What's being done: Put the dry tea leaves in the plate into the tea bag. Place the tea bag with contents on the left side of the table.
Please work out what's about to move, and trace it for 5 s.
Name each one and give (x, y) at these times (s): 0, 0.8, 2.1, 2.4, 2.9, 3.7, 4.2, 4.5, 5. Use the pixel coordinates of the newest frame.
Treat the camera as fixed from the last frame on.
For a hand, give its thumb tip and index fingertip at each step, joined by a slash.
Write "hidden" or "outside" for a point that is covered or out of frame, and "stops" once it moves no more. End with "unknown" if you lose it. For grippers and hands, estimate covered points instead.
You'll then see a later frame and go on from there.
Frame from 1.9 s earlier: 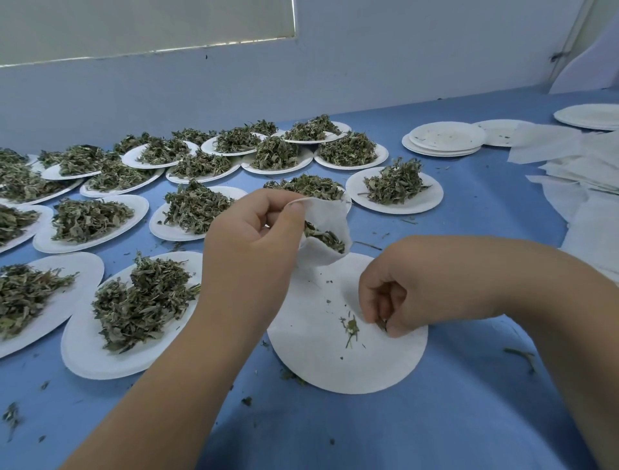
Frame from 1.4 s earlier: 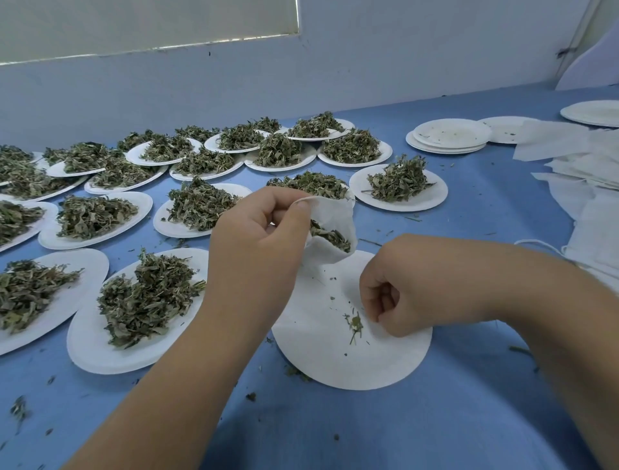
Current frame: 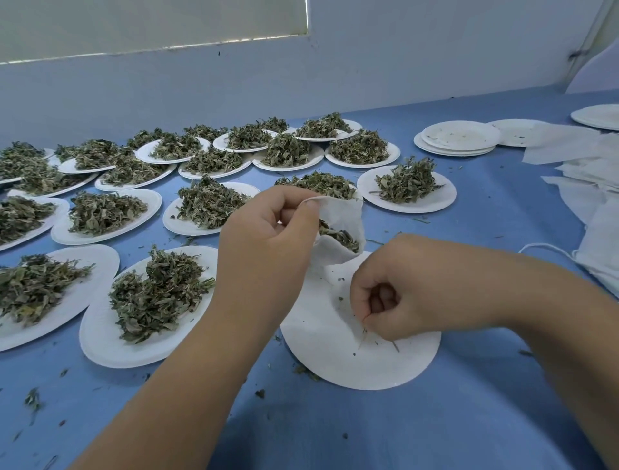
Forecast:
white drawstring tea bag: (337, 231) (336, 232) (360, 224) (332, 207) (234, 139) hidden hidden outside hidden
left hand: (315, 196)/(334, 206) (323, 202)/(341, 209) (345, 203)/(364, 203) (363, 231)/(326, 164) (281, 176)/(286, 178) outside outside outside outside
right hand: (369, 319)/(364, 325) (341, 243)/(342, 204) (343, 213)/(334, 205) (363, 197)/(349, 190) (283, 218)/(268, 179) outside outside outside outside

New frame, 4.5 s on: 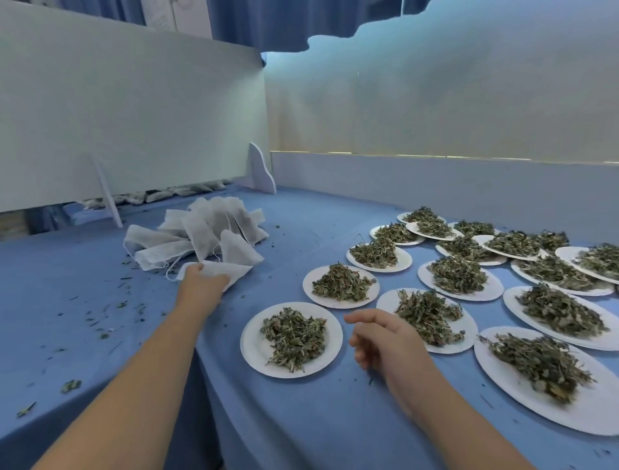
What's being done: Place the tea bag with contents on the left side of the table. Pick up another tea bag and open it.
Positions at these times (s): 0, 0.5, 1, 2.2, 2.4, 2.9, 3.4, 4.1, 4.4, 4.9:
white drawstring tea bag: (217, 273) (226, 284) hidden hidden hidden hidden hidden hidden hidden hidden
left hand: (224, 278)/(206, 266) (323, 280)/(344, 276) outside unknown
right hand: (352, 329)/(342, 324) (403, 346)/(389, 337) outside unknown

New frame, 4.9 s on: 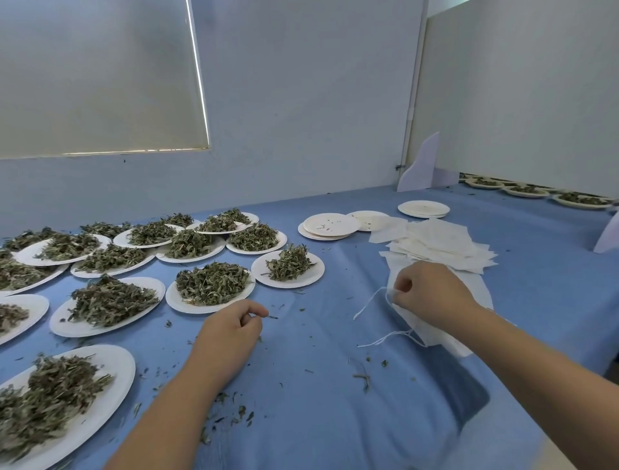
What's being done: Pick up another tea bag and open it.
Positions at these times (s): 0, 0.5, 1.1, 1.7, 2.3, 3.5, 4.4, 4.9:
white drawstring tea bag: (443, 308) (353, 288) (277, 325) (64, 376) outside (93, 301) (163, 338) (155, 339)
white paper plate: (50, 407) (50, 407) (50, 407) (50, 407) (65, 416) (211, 421) stops
pile of dry tea leaves: (46, 399) (46, 399) (46, 399) (46, 399) (66, 422) (198, 410) stops
left hand: (253, 314)/(271, 314) (258, 284)/(269, 270) (256, 309)/(238, 246) (57, 302)/(56, 303) outside (89, 270)/(96, 265) (162, 334)/(168, 346) (170, 334)/(157, 352)
right hand: (389, 289)/(398, 299) (327, 258)/(323, 260) (252, 272)/(251, 269) (152, 293)/(153, 306) (130, 365)/(141, 371) (245, 335)/(250, 328) (180, 329)/(176, 320) (178, 322)/(172, 295)

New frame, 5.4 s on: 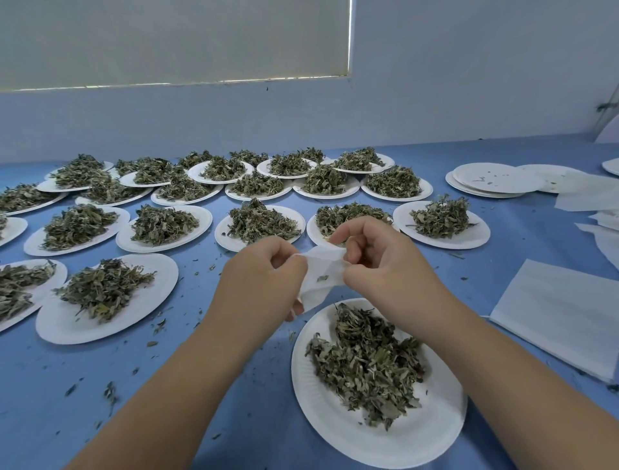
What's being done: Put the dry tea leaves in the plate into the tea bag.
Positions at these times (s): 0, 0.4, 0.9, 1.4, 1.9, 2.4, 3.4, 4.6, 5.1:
white drawstring tea bag: (322, 274) (306, 272) (335, 265) (322, 278) (302, 245) (317, 265) (330, 285) (330, 287) (325, 274)
left hand: (296, 258)/(302, 270) (287, 247)/(292, 262) (318, 254)/(321, 270) (301, 249)/(307, 260) (273, 233)/(285, 239) (286, 253)/(298, 249) (321, 269)/(326, 278) (321, 266)/(328, 273) (315, 255)/(319, 264)
right hand: (347, 273)/(329, 247) (329, 266)/(324, 246) (330, 270)/(326, 246) (334, 273)/(326, 256) (334, 310)/(336, 305) (341, 324)/(344, 317) (338, 290)/(343, 297) (342, 275)/(327, 275) (330, 297)/(301, 293)

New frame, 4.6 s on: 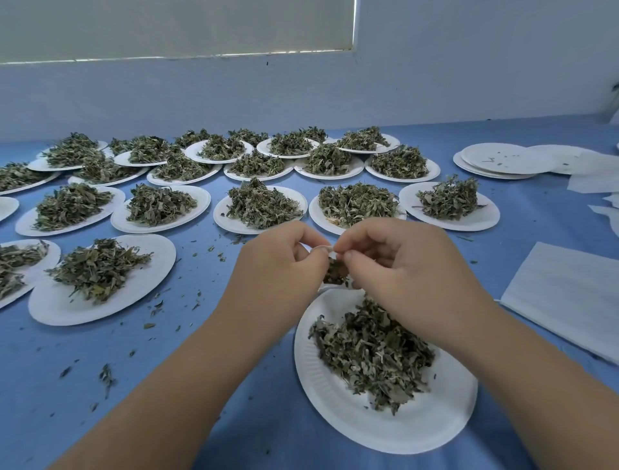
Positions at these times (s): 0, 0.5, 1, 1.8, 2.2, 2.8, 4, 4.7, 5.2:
white drawstring tea bag: (334, 267) (328, 254) (335, 250) (302, 235) (315, 247) (318, 251) (337, 270) (333, 268) (332, 258)
left hand: (324, 246)/(331, 254) (318, 234)/(323, 244) (323, 236)/(331, 246) (281, 219)/(291, 225) (293, 229)/(303, 235) (296, 236)/(307, 243) (333, 251)/(341, 257) (329, 244)/(336, 250) (313, 231)/(320, 242)
right hand: (346, 255)/(331, 255) (334, 278)/(303, 274) (323, 275)/(310, 259) (320, 382)/(298, 333) (329, 351)/(301, 344) (330, 331)/(301, 328) (339, 273)/(351, 250) (334, 269)/(328, 268) (341, 280)/(342, 232)

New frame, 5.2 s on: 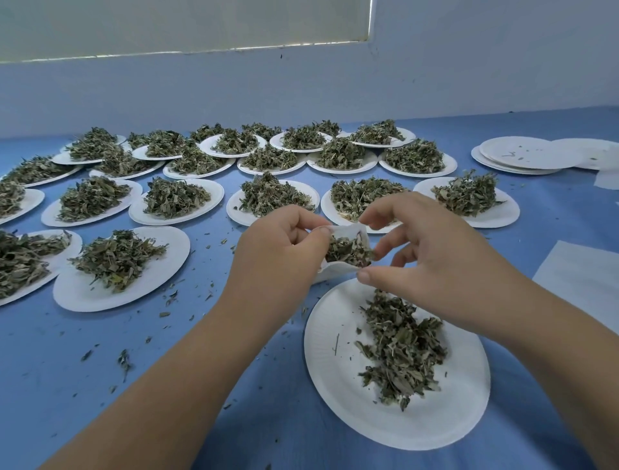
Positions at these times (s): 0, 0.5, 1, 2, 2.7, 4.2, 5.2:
white drawstring tea bag: (343, 252) (346, 256) (343, 252) (338, 252) (342, 257) (355, 264) (351, 259)
left hand: (325, 225)/(332, 236) (334, 231)/(339, 241) (335, 224)/(343, 235) (318, 218)/(332, 225) (323, 227)/(335, 234) (341, 240)/(349, 248) (337, 231)/(347, 239)
right hand: (353, 274)/(355, 226) (363, 260)/(354, 258) (368, 278)/(342, 284) (389, 325)/(374, 288) (373, 340)/(359, 326) (362, 255)/(359, 253) (361, 261)/(355, 276)

